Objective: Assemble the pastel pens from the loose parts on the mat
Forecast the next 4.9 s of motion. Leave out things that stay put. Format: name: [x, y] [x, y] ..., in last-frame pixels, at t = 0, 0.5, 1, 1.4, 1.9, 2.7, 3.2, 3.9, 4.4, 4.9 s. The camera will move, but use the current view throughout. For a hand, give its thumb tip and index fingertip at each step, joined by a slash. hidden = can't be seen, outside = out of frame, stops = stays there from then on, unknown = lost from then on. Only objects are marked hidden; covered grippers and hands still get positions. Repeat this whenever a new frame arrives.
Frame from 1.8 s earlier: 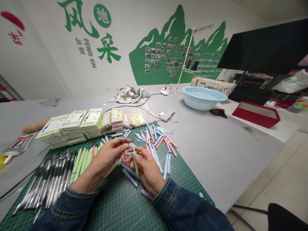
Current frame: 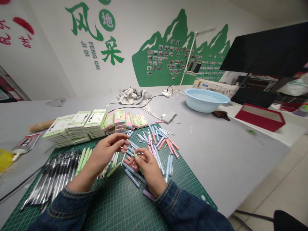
green pen body: [139, 164] [137, 159] [135, 161] [135, 159] [141, 162] [136, 159] [135, 158] [136, 163] [137, 161] [136, 164]
green pen front barrel: [114, 169] [114, 169] [114, 169] [114, 169] [116, 158] [121, 137] [130, 146] [129, 148] [133, 148] [132, 149]
left hand: [127, 141]/[128, 139] [128, 142]/[128, 142] [128, 150]/[129, 150] [126, 150]/[129, 145] [117, 166]/[118, 164] [121, 135]/[120, 133] [131, 145]/[132, 142] [133, 149]/[132, 144] [134, 148]/[134, 141] [134, 148]/[135, 144]
right hand: [135, 156]/[135, 154] [135, 157]/[135, 154] [133, 159]/[133, 156] [134, 158]/[132, 154] [138, 154]/[137, 152] [134, 158]/[133, 155] [132, 160]/[138, 157] [135, 157]/[132, 159] [133, 160]/[135, 162] [134, 158]/[132, 161]

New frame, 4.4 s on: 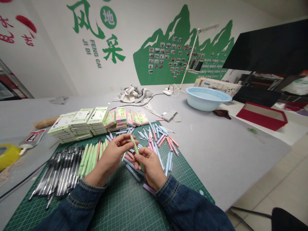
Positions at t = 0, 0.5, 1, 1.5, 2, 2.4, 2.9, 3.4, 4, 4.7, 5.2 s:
green pen body: [138, 156] [137, 159] [137, 156] [129, 148] [128, 150] [129, 150] [126, 151] [127, 151] [129, 153] [88, 162] [87, 160]
green pen front barrel: [134, 143] [133, 145] [130, 143] [123, 141] [122, 141] [123, 142] [119, 140] [118, 139] [124, 145] hidden hidden
left hand: [135, 143]/[135, 137] [135, 143]/[136, 140] [128, 139]/[129, 136] [121, 138]/[122, 135] [121, 138]/[122, 135] [121, 138]/[122, 136] [118, 134]/[118, 131] [117, 133]/[117, 131] [124, 135]/[127, 140] [100, 144]/[94, 145] [116, 154]/[116, 153]
right hand: [134, 155]/[136, 157] [135, 153]/[133, 156] [140, 148]/[130, 152] [135, 157]/[131, 149] [133, 162]/[128, 152] [133, 162]/[128, 151] [133, 158]/[130, 150] [134, 158]/[132, 153] [130, 158]/[129, 161] [148, 144]/[147, 145] [148, 155]/[145, 153]

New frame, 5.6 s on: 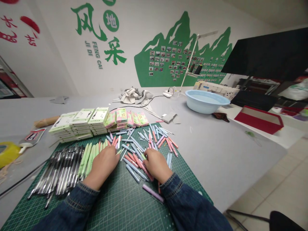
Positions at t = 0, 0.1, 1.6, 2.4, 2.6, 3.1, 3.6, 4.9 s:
green pen barrel: [144, 158] [147, 159] [139, 159] [142, 153] [144, 150] [146, 148] [142, 144] [131, 153]
thin pen refill: hidden hidden [134, 143] [134, 147] [134, 148] [139, 147] [133, 143] [144, 145]
left hand: [117, 153]/[116, 155] [118, 151]/[116, 153] [133, 136]/[133, 135] [123, 148]/[123, 149] [134, 148]/[133, 151] [141, 149]/[142, 147] [134, 143]/[135, 142] [127, 146]/[127, 147]
right hand: [147, 160]/[145, 158] [145, 157]/[144, 154] [138, 159]/[138, 154] [144, 149]/[145, 146] [146, 146]/[147, 144] [149, 145]/[153, 145] [150, 144]/[147, 143] [146, 147]/[146, 145]

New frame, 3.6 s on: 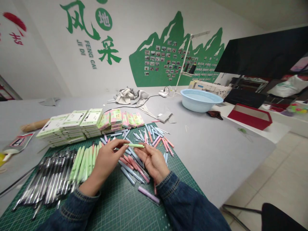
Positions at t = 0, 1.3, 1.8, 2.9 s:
green pen barrel: [136, 146] [125, 156] [130, 157] [136, 152]
thin pen refill: [127, 145] [138, 147] [135, 150] [137, 150]
left hand: [128, 145]/[129, 143] [121, 148]/[121, 149] [133, 148]/[133, 149] [134, 150]/[133, 153]
right hand: [145, 145]/[142, 145] [141, 148]/[140, 146] [137, 148]/[138, 148] [138, 149]/[139, 151]

